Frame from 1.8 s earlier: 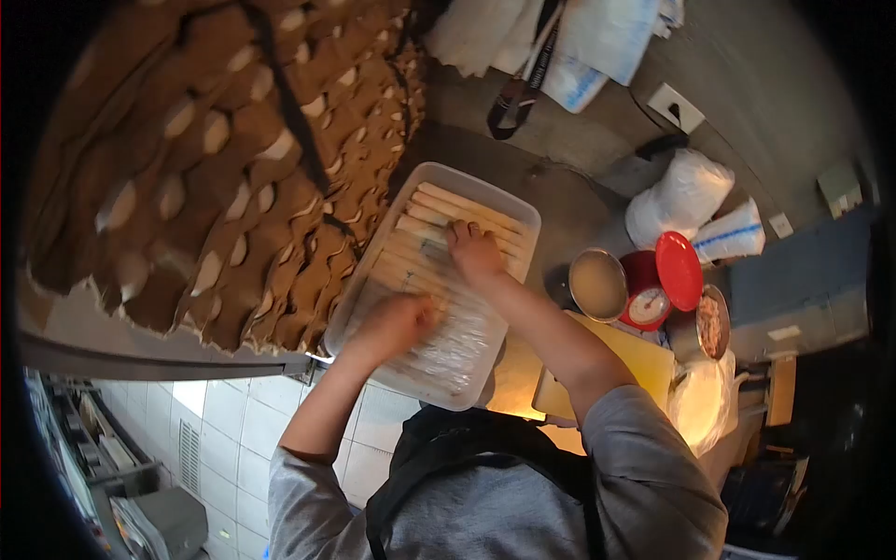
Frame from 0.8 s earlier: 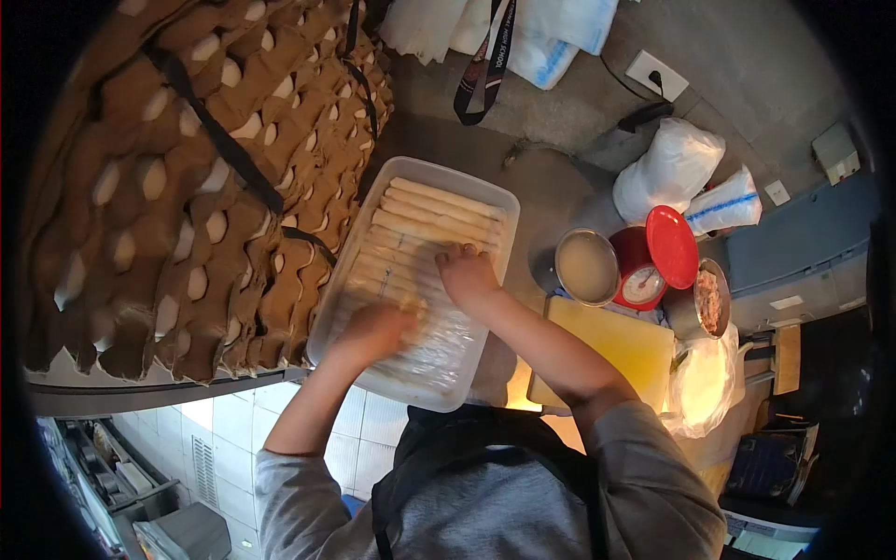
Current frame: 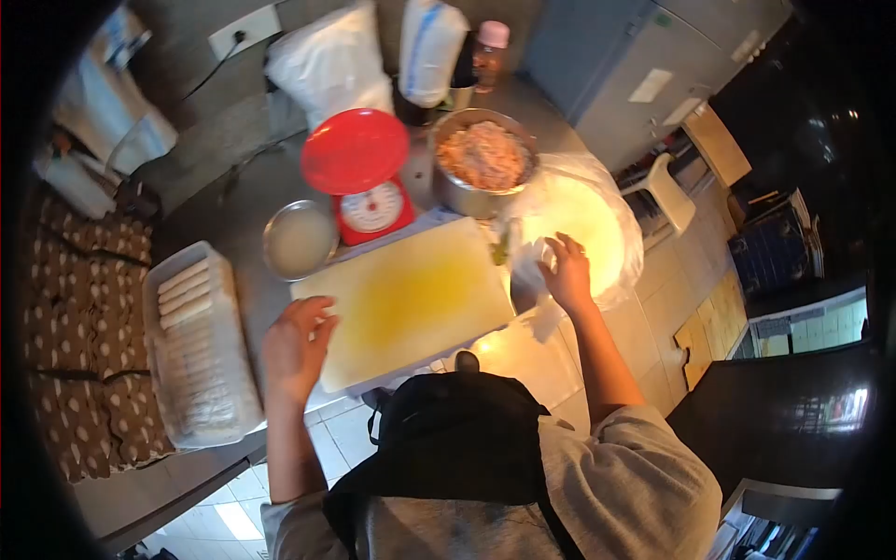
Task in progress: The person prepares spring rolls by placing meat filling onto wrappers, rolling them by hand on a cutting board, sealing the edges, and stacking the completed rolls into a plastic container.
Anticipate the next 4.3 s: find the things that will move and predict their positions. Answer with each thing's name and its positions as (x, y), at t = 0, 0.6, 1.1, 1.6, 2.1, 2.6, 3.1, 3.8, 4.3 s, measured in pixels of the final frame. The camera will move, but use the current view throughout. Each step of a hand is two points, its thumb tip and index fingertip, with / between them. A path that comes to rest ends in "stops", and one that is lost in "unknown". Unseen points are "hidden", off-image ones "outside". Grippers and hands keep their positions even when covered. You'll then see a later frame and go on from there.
round spring roll wrapper: (571, 235) (569, 233) (648, 212) (423, 283) (383, 312) (385, 312) (393, 303) stops
left hand: (332, 322)/(328, 303) (524, 298)/(523, 287) (540, 295)/(540, 282) (366, 316)/(363, 299) (333, 308)/(313, 287) (330, 346)/(314, 330) (419, 252)/(411, 233) (462, 178)/(431, 168) (462, 177)/(432, 167)
right hand: (542, 263)/(549, 239) (552, 253)/(552, 244) (662, 199)/(654, 195) (485, 263)/(473, 260) (444, 366)/(446, 353) (434, 265)/(437, 257) (502, 161)/(498, 157) (476, 178)/(469, 177) (445, 167)/(447, 169)

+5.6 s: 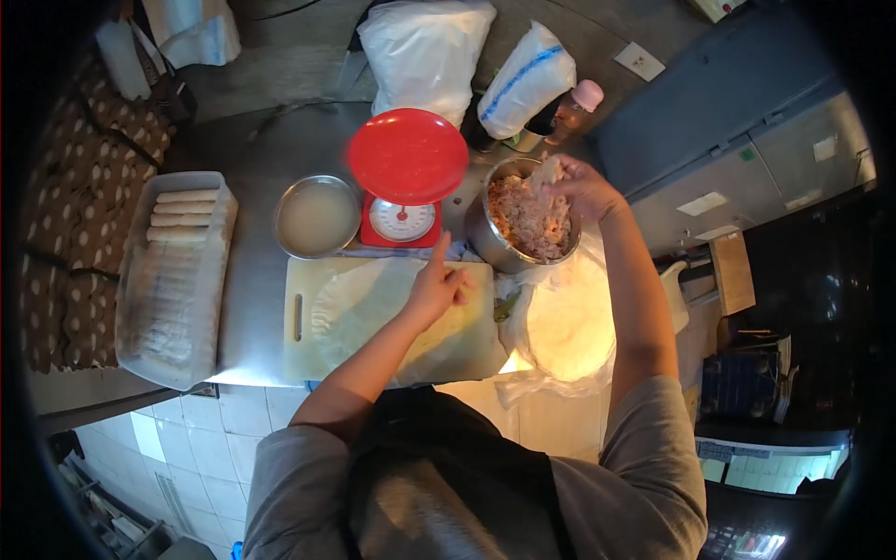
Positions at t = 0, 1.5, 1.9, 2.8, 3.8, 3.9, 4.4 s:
portion of meat filling: (547, 178) (391, 154) stops
left hand: (465, 270)/(444, 236) (339, 358)/(339, 335) (334, 361)/(335, 338) (324, 369)/(323, 347) (324, 370)/(324, 347) (318, 372)/(317, 350) (335, 365)/(335, 343)
right hand: (546, 189)/(538, 166) (462, 150)/(464, 140) (552, 219)/(552, 214) (439, 133)/(444, 123) (402, 159)/(418, 145) (411, 156)/(425, 143) (487, 148)/(491, 146)

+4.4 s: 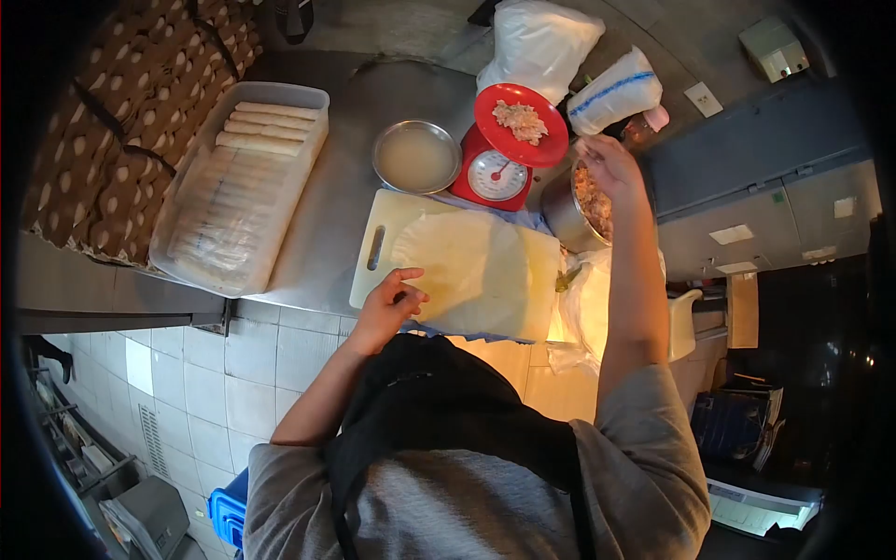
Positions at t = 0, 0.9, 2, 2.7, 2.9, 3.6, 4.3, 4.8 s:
portion of meat filling: (519, 120) (513, 114) (472, 267) (489, 272) (487, 273) (482, 271) (489, 276) (480, 277)
left hand: (420, 294)/(421, 275) (407, 299)/(405, 279) (448, 284)/(460, 255) (473, 283)/(488, 260) (463, 283)/(478, 260) (445, 286)/(459, 243) (490, 281)/(496, 260) (470, 286)/(479, 268)
right hand: (588, 137)/(590, 136) (500, 125)/(514, 100) (492, 287)/(490, 272) (609, 225)/(612, 218) (603, 225)/(605, 215) (565, 250)/(572, 236) (624, 227)/(625, 227) (482, 298)/(487, 265)

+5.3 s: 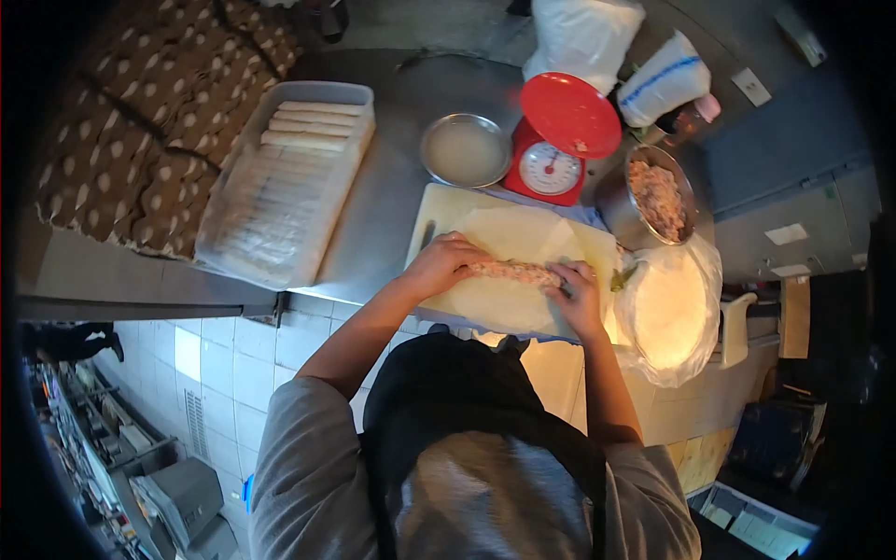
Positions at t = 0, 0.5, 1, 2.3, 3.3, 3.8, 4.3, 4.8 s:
portion of meat filling: (511, 272) (514, 268) (515, 268) (531, 274) (524, 269) (523, 273) (528, 273) (519, 272)
left hand: (472, 275)/(491, 252) (494, 282)/(504, 263) (495, 279)/(504, 254) (490, 274)/(501, 257) (516, 280)/(522, 266) (549, 289)/(558, 273) (483, 276)/(492, 257) (458, 274)/(466, 252)
right hand: (549, 290)/(554, 266) (525, 281)/(528, 268) (530, 279)/(533, 273) (569, 295)/(575, 279) (533, 280)/(536, 273) (567, 290)/(574, 274) stops

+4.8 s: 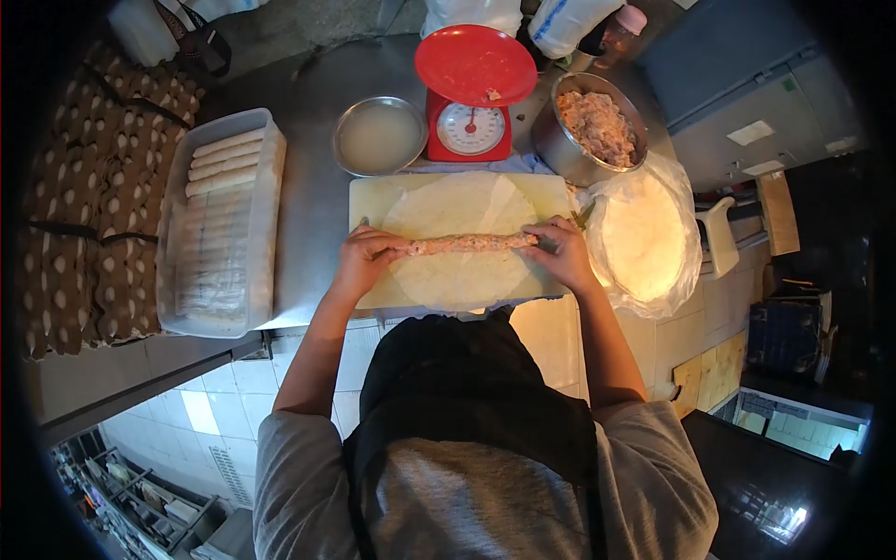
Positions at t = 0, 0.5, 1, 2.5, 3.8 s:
left hand: (403, 264)/(405, 240) (413, 252)/(415, 237) (403, 262)/(408, 235) (461, 257)/(465, 234) (428, 267)/(426, 248)
right hand: (525, 254)/(529, 229) (524, 254)/(529, 229) (527, 253)/(528, 231) (481, 231)/(478, 219) (502, 258)/(498, 238)

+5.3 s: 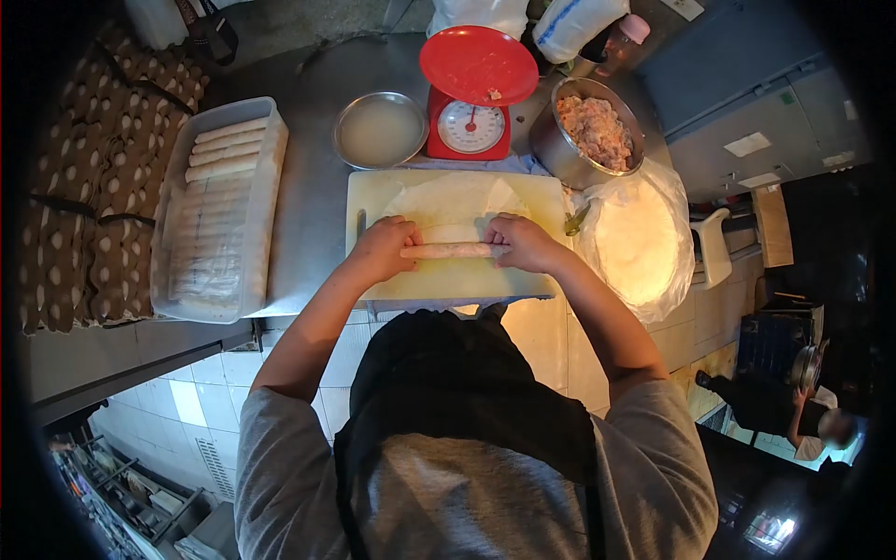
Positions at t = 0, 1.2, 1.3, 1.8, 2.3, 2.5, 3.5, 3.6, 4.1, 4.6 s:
round spring roll wrapper: (455, 239) (458, 226) (458, 230) (457, 210) (456, 210) (457, 194) (454, 221) stops
left hand: (412, 269)/(413, 246) (443, 263)/(451, 227) (445, 286)/(451, 244) (439, 241)/(446, 205) (395, 229)/(397, 212) (385, 193)/(387, 170) (442, 237)/(449, 213) (440, 237)/(449, 214) (442, 240)/(448, 212) (429, 241)/(433, 212)
right hand: (499, 266)/(492, 243) (487, 257)/(481, 225) (487, 288)/(479, 246) (481, 257)/(481, 207) (519, 224)/(516, 210) (522, 187)/(522, 176) (384, 174)/(380, 140) (372, 172)/(371, 139) (462, 228)/(473, 197) (481, 213)/(484, 188)

